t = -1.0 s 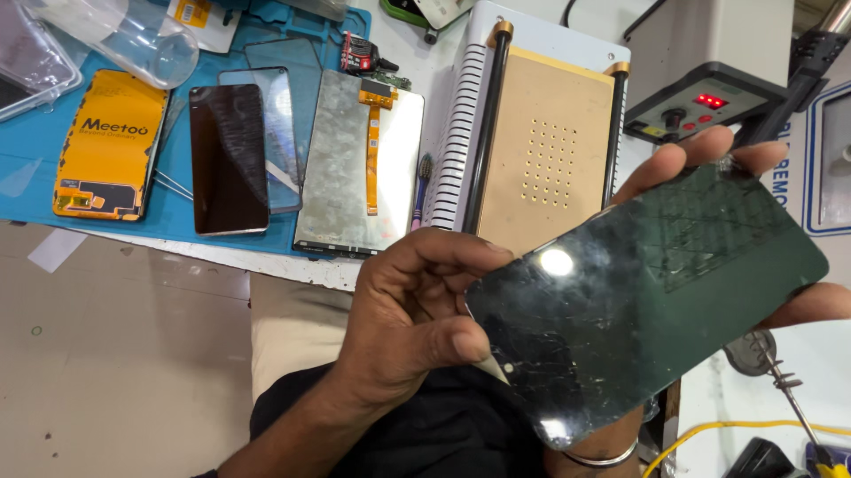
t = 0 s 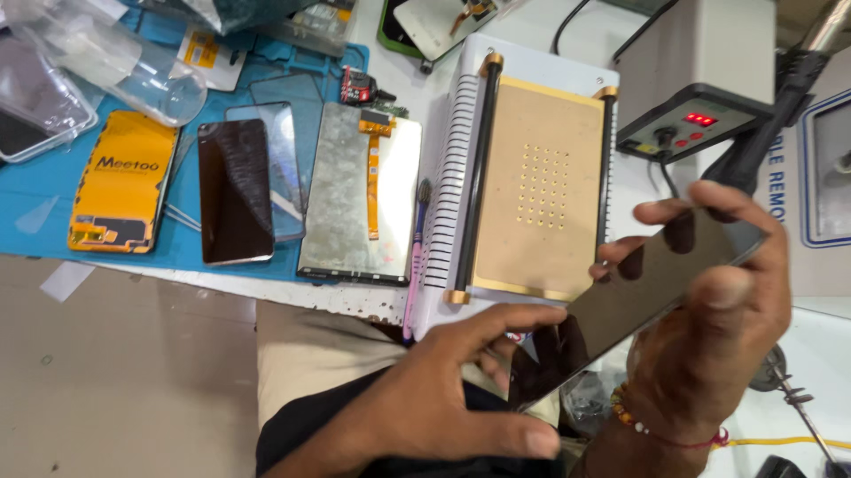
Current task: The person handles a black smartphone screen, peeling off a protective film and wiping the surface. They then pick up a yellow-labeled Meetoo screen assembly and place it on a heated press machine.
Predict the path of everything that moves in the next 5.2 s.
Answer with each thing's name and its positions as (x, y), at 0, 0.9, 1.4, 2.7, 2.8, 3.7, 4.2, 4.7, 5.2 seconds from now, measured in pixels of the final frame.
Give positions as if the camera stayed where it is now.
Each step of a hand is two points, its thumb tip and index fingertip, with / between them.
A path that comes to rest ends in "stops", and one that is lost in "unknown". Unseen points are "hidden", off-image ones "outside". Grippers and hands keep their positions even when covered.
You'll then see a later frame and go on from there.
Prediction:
smartphone screen with black front, silver back and orange flex cable: (636, 299) (562, 319) (555, 376) (571, 232) (586, 242) (540, 151) (340, 107) (353, 112) (370, 116)
left hand: (539, 433)/(556, 320) (478, 365)/(512, 352) (483, 372)/(508, 349) (521, 295)/(547, 296) (542, 303)/(565, 300) (451, 215)/(483, 220) (289, 222)/(337, 192) (298, 220)/(349, 188) (311, 221)/(362, 195)
right hand: (732, 288)/(697, 211) (691, 307)/(786, 269) (737, 408)/(817, 337) (573, 378)/(663, 173) (589, 388)/(672, 179) (640, 266)/(736, 138) (536, 262)/(560, 176) (532, 264)/(557, 177) (595, 227)/(641, 145)

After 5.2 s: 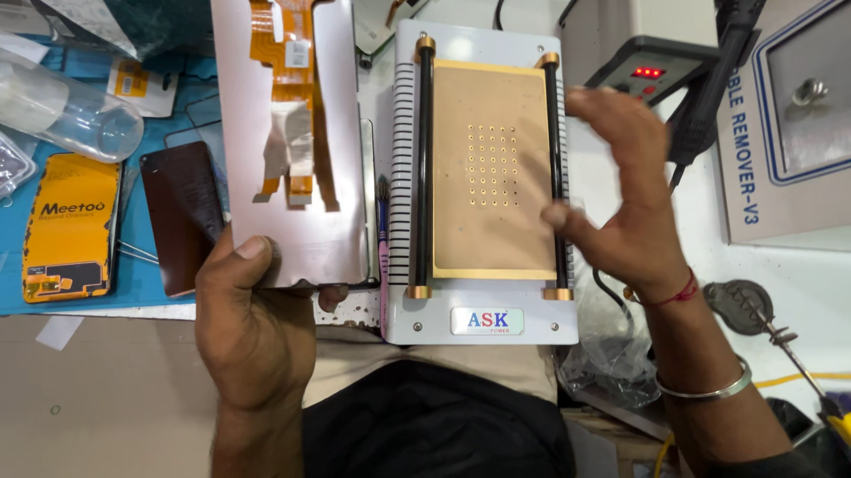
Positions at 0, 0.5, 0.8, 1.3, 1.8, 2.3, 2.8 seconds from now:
smartphone screen with black front, silver back and orange flex cable: (291, 127) (479, 199) (515, 205) (509, 206) (549, 171) (521, 169) (505, 176)
left hand: (245, 242)/(299, 208) (432, 278)/(464, 271) (488, 284)/(511, 282) (506, 287)/(522, 276) (490, 256)/(503, 217) (440, 241)/(407, 193) (444, 241)/(414, 188)
right hand: (541, 208)/(575, 119) (637, 227)/(645, 209) (541, 338)/(581, 293) (538, 315)/(557, 284) (599, 241)/(603, 224) (557, 235)/(555, 225) (519, 264)/(523, 236)

